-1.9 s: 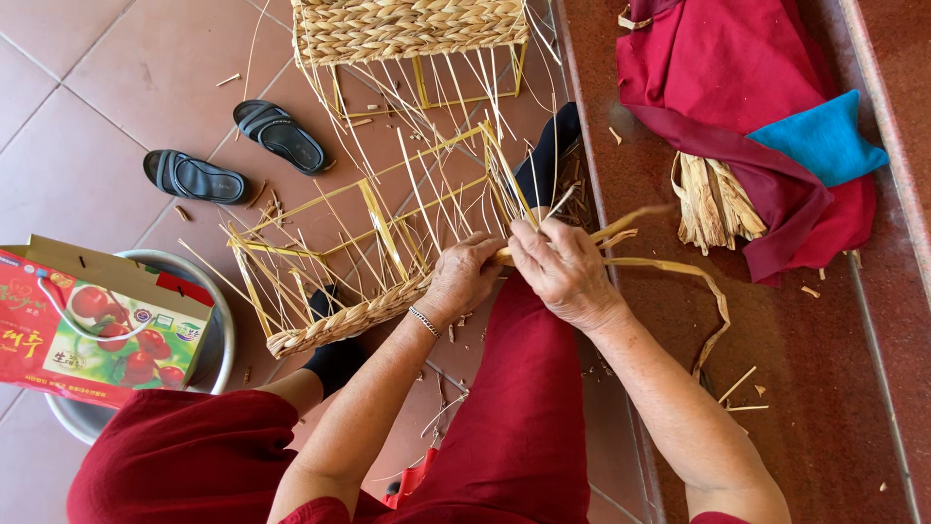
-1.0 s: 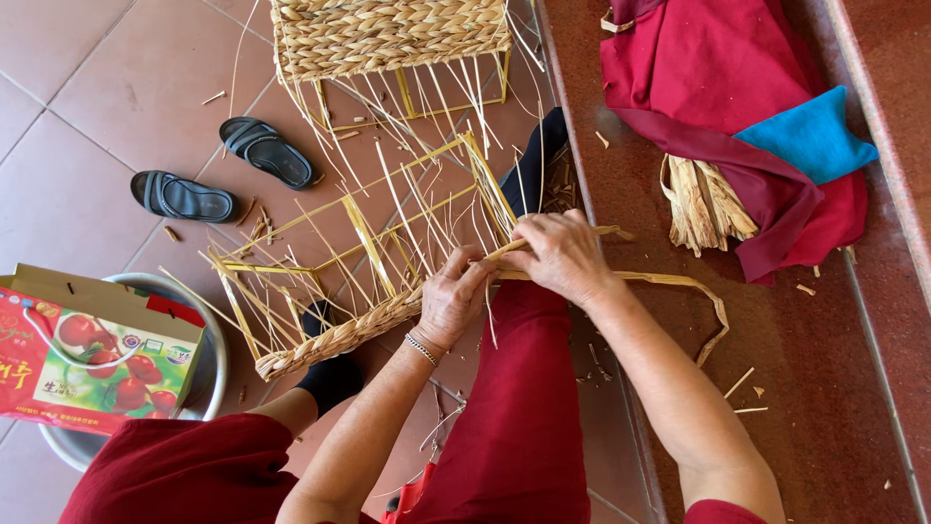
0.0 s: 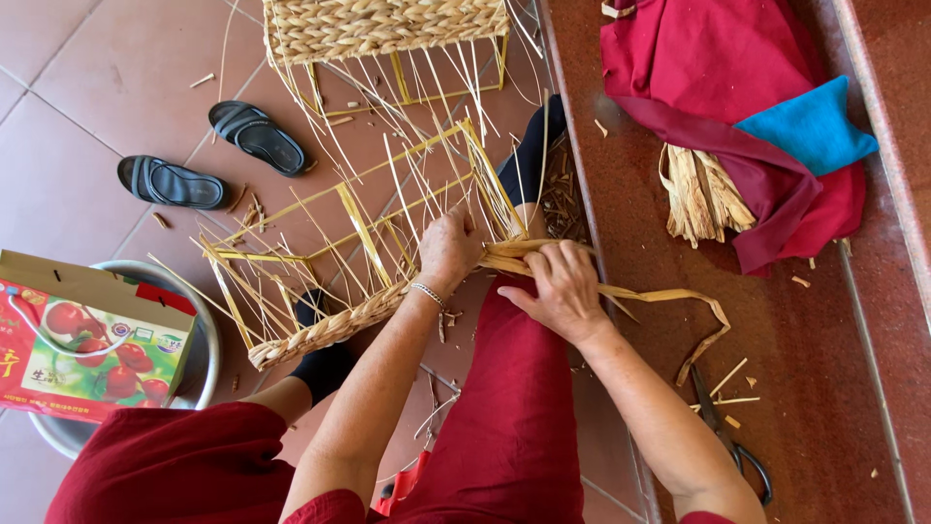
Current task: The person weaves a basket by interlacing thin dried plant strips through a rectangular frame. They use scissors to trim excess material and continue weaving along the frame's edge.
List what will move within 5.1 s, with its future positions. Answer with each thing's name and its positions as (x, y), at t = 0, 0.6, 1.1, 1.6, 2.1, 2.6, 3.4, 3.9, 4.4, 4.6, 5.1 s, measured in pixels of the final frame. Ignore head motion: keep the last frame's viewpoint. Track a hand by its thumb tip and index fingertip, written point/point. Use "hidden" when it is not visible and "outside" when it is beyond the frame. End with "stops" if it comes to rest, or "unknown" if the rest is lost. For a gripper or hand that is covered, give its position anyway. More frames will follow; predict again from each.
long dried weaving strip: (684, 294) (696, 224) (669, 240) (608, 204) (622, 221) (634, 237) (646, 261) (650, 249) (661, 249) (659, 246) (675, 288)
left hand: (481, 230)/(470, 232) (481, 230)/(469, 225) (502, 245)/(499, 214) (544, 241)/(528, 227) (525, 248)/(517, 235) (505, 244)/(501, 236) (503, 228)/(468, 194) (503, 232)/(513, 213) (512, 228)/(502, 232) (504, 229)/(484, 206) (500, 226)/(477, 203)
right hand: (504, 290)/(532, 261) (516, 237)/(518, 226) (521, 237)/(538, 227) (539, 212)/(546, 214) (543, 233)/(544, 237) (521, 231)/(533, 221) (529, 239)/(552, 227) (555, 266)/(551, 252) (534, 191)/(531, 180) (535, 197)/(536, 191) (521, 207)/(511, 202)

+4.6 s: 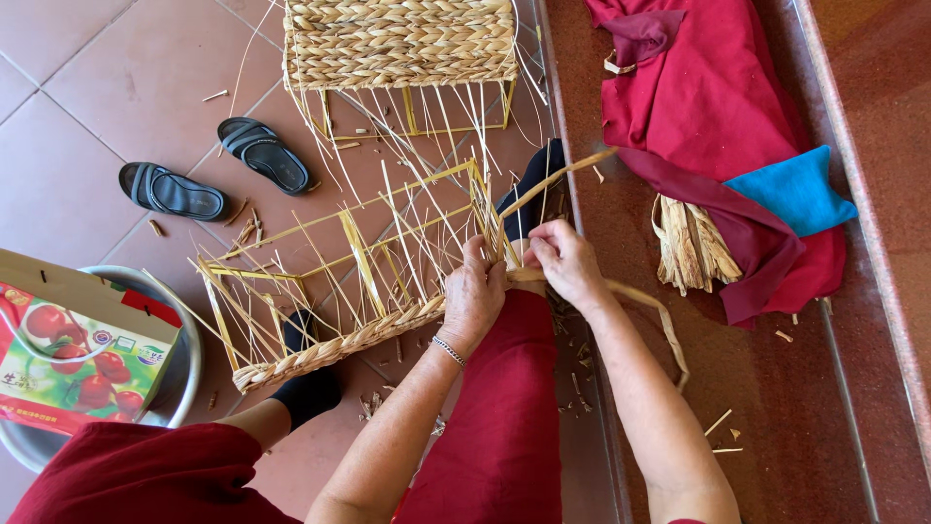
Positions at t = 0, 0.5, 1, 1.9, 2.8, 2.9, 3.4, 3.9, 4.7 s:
long dried weaving strip: (652, 301) (655, 344) stops
left hand: (500, 263)/(482, 240) (496, 260)/(475, 236) (508, 254)/(504, 260) (510, 262)/(502, 236) (511, 261)/(508, 267) (511, 261)/(507, 263) (432, 334)/(435, 302) (411, 324)/(426, 292) (410, 316)/(415, 293)
right hand: (532, 235)/(533, 229) (518, 243)/(508, 237) (509, 246)/(505, 231) (505, 237)/(495, 231) (501, 243)/(489, 242) (502, 238)/(494, 238) (534, 230)/(525, 242) (622, 236)/(590, 242) (677, 265)/(694, 270)

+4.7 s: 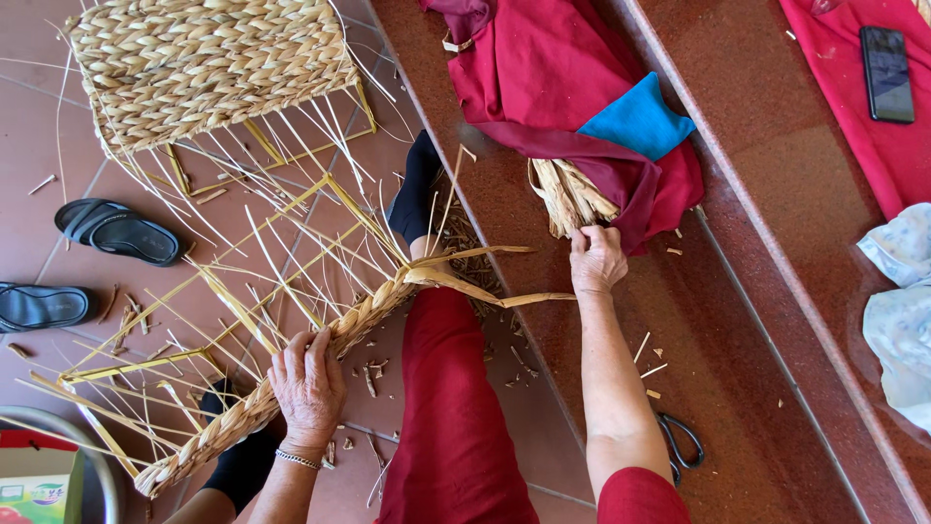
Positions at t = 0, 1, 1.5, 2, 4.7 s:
dried plant strip with wide end: hidden (495, 295) (493, 299) (477, 342) (605, 105)
left hand: (329, 351)/(325, 327) (500, 429)/(508, 396) (484, 423)/(473, 414) (396, 431)/(415, 447) (400, 321)/(402, 313)
right hand: (568, 217)/(583, 217) (526, 424)/(530, 415) (476, 423)/(468, 404) (417, 434)/(400, 412) (620, 150)/(614, 140)

